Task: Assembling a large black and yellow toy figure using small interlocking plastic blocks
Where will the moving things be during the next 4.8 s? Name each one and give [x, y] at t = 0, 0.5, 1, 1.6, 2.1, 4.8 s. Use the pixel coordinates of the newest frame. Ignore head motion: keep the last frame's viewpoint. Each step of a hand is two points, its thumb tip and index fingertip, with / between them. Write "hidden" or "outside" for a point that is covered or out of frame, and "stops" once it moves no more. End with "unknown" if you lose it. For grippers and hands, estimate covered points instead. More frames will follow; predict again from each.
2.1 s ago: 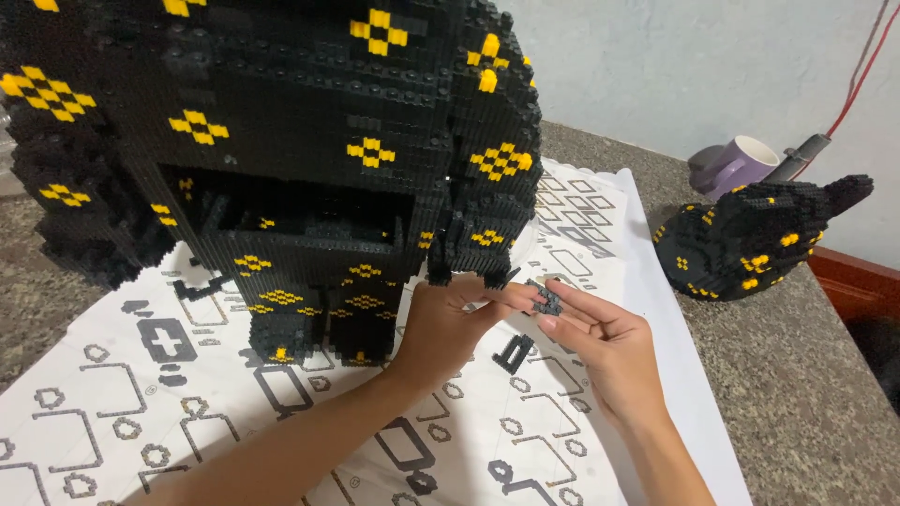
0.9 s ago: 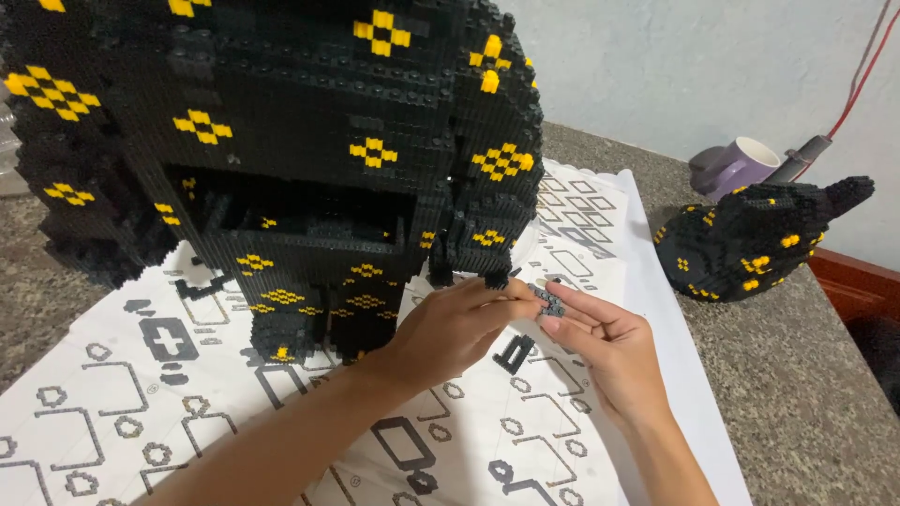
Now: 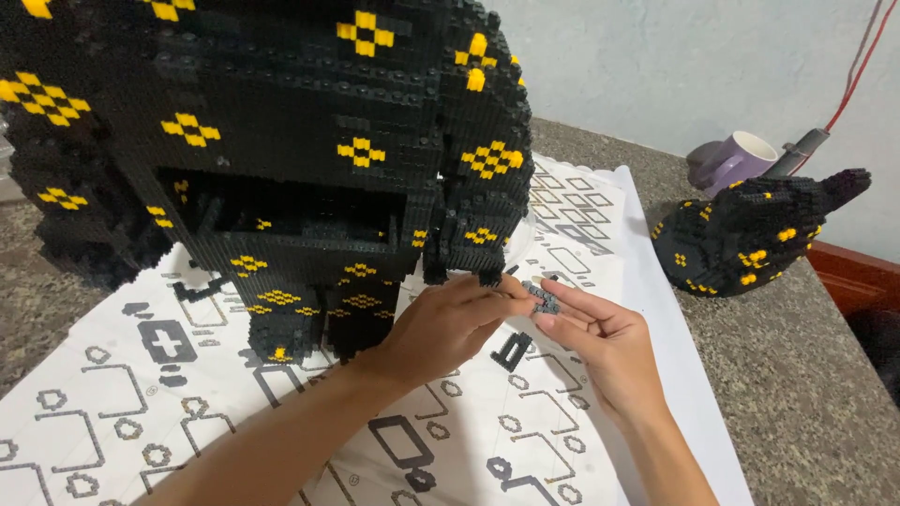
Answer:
small black block assembly: [543, 299] [541, 300] [527, 339] [510, 355] [501, 364] [477, 382]
left hand: [509, 316]/[532, 304] [500, 313]/[530, 307] [488, 352]/[519, 348] [234, 359]/[241, 319] [219, 255]/[211, 269] outside
right hand: [541, 323]/[542, 283] [537, 324]/[538, 285] [522, 360]/[505, 322] [512, 372]/[497, 345] [508, 383]/[486, 347] [482, 400]/[474, 355]

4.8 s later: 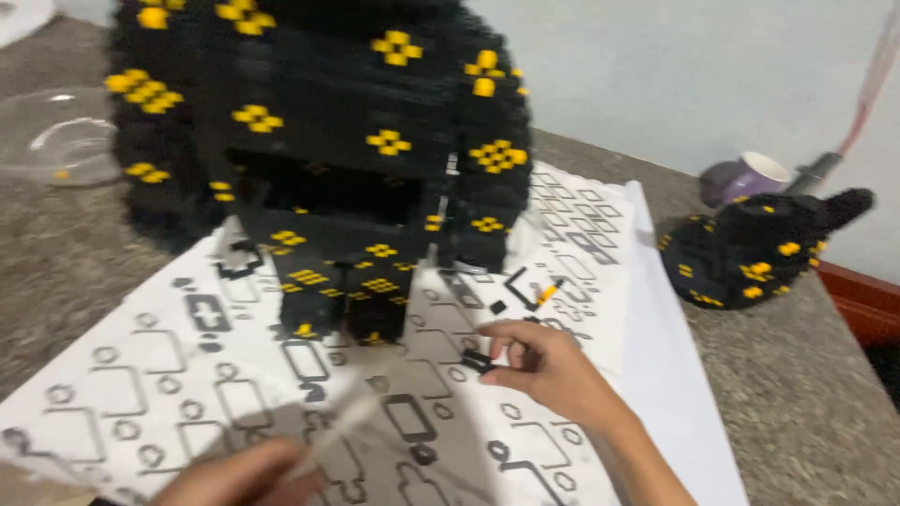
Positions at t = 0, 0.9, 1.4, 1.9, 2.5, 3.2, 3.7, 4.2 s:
small black block assembly: [480, 363] [476, 359] [477, 361] [478, 365] [501, 357] [610, 268] [622, 261] [650, 260]
white plastic block tool: [342, 422] [457, 341] [458, 343] [471, 348] hidden hidden hidden hidden
left hand: [313, 488]/[323, 469] [405, 380]/[410, 376] [397, 395]/[414, 357] [403, 394]/[435, 356] [381, 377]/[412, 347] [497, 286]/[519, 274] [469, 200]/[467, 197] [533, 236]/[539, 237]
right hand: [483, 378]/[478, 338] [481, 381]/[475, 348] [481, 379]/[493, 360] [480, 379]/[470, 336] [506, 370]/[490, 335] [608, 289]/[615, 258] [622, 281]/[629, 252] [653, 274]/[659, 248]

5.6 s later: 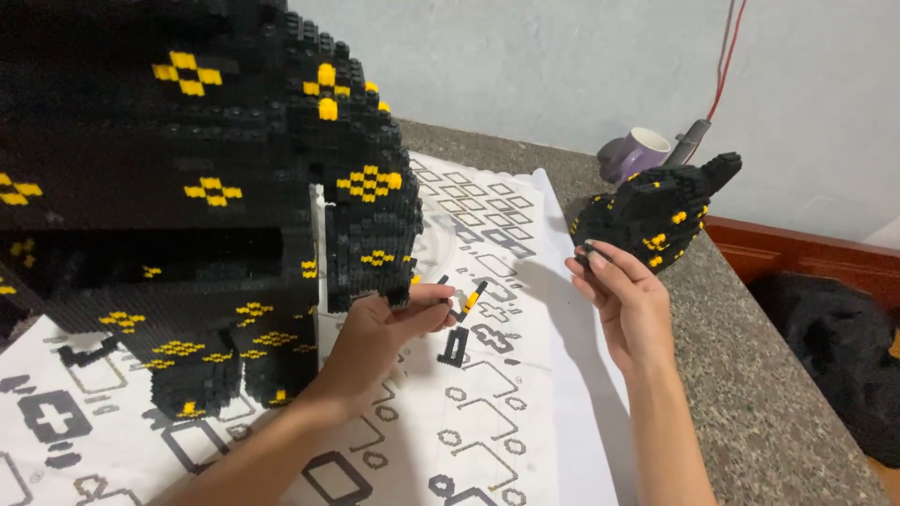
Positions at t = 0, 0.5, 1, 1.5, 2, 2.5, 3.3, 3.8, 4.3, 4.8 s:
small black block assembly: [584, 254] [580, 257] [588, 258] [448, 322] [456, 313] stops
left hand: [447, 316]/[451, 296] [442, 312]/[451, 299] [441, 311]/[450, 299] [436, 312]/[448, 307] [431, 309]/[437, 297] stops
right hand: [596, 262]/[595, 245] [592, 260]/[584, 244] [592, 266]/[596, 250] [451, 327]/[443, 316] [459, 324]/[458, 306] [459, 321]/[458, 304] [458, 325]/[456, 309] stops

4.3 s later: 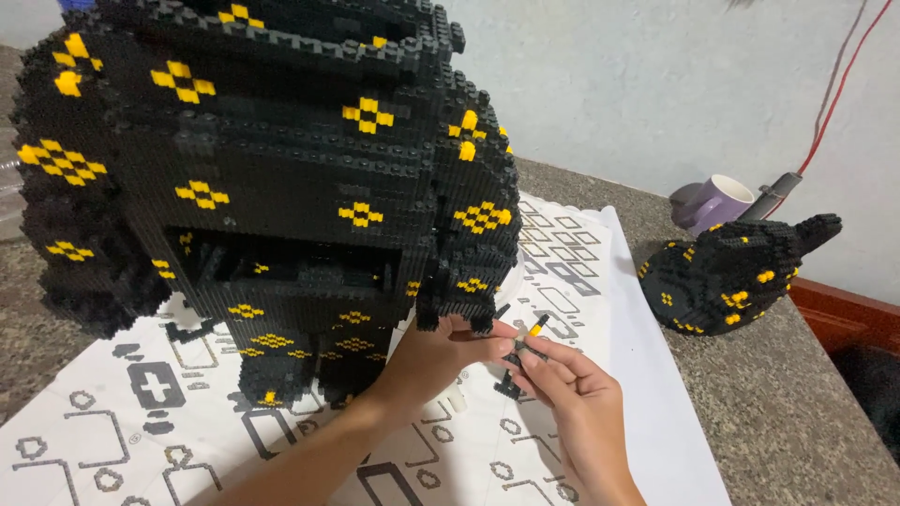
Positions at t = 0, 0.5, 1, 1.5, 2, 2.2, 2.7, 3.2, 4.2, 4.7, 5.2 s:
small black block assembly: [527, 349] [527, 349] [526, 350] [524, 357] [526, 357] [524, 356] [523, 355] [509, 379] [481, 425] stops
white plastic block tool: [454, 399] [454, 399] [454, 399] [454, 399] [454, 399] hidden hidden hidden [482, 402] [488, 417] [478, 425]
left hand: [506, 342]/[516, 334] [503, 345]/[513, 337] [506, 346]/[452, 350] [510, 352]/[452, 351] [513, 346]/[501, 350] [512, 346]/[457, 354] [509, 344]/[509, 354] [486, 368]/[491, 364] [462, 416]/[464, 420] [468, 419]/[468, 430] [466, 417]/[464, 435]
right hand: [528, 361]/[525, 342] [524, 362]/[524, 338] [526, 360]/[526, 342] [528, 365]/[529, 342] [534, 362]/[534, 344] [536, 361]/[535, 345] [536, 363]/[534, 347] [512, 388]/[505, 376] [488, 440]/[484, 399] [488, 438]/[486, 402] [489, 442]/[486, 407]

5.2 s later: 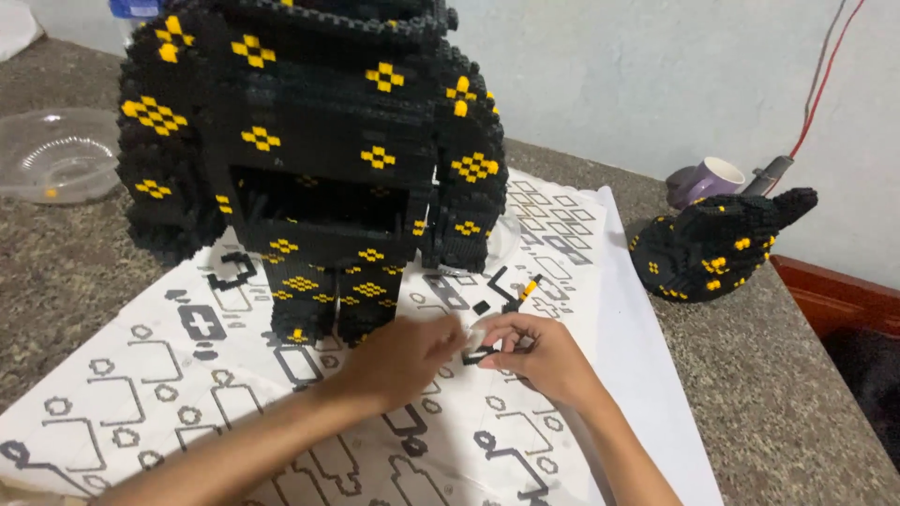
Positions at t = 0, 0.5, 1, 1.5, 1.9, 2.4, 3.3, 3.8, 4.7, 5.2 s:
small black block assembly: [480, 356] [548, 288] [502, 352] [501, 352] [505, 355] [508, 358] [516, 357] [502, 356] [489, 296] [484, 298]
small black block assembly: [508, 308] [508, 308] [508, 308] [508, 308] [508, 308] [508, 308] [508, 308] hidden hidden [525, 296]
white plastic block tool: [472, 339] [495, 304] [504, 308] [507, 322] [522, 322] [526, 338] [522, 340] [526, 317] hidden hidden
left hand: [463, 332]/[462, 350] [484, 304]/[485, 299] [492, 305]/[491, 314] [488, 320]/[485, 336] [508, 320]/[500, 342] [506, 330]/[497, 351] [513, 329]/[499, 353] [515, 303]/[517, 322] [503, 291]/[491, 293] [483, 282]/[474, 282]
right hand: [484, 366]/[483, 339] [550, 311]/[553, 283] [511, 366]/[512, 337] [518, 363]/[518, 344] [522, 365]/[520, 345] [520, 366]/[519, 335] [521, 376]/[515, 332] [516, 371]/[518, 343] [485, 326]/[496, 311] [512, 316]/[524, 307]

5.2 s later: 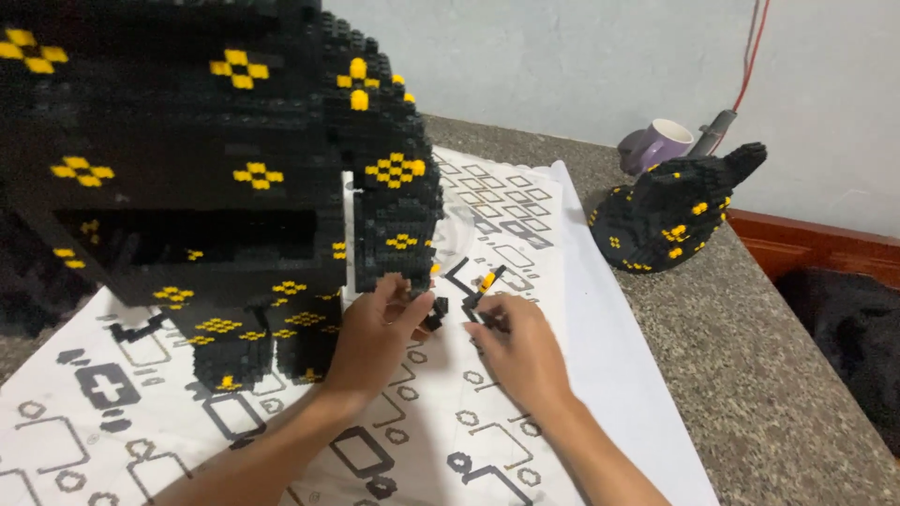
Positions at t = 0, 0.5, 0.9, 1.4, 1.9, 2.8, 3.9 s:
small black block assembly: [433, 313] [433, 310] [427, 307] [430, 312] [440, 309] [464, 343] [457, 339]
small black block assembly: [475, 309] [610, 254] [611, 253] [611, 252] [615, 250] [593, 264] hidden
printed instruction sheet: [388, 417] [388, 417] [388, 417] [388, 417] [388, 417] [388, 417] [435, 393]
left hand: [429, 297]/[421, 295] [431, 300]/[416, 288] [434, 310]/[435, 302] [439, 309]/[446, 303] [441, 309]/[448, 295] [471, 342]/[473, 336] [464, 335]/[470, 331]
right hand: [468, 326]/[481, 313] [614, 262]/[618, 251] [612, 262]/[629, 253] [609, 261]/[624, 232] [618, 257]/[631, 231] [593, 254]/[597, 243] [544, 262]/[533, 246]

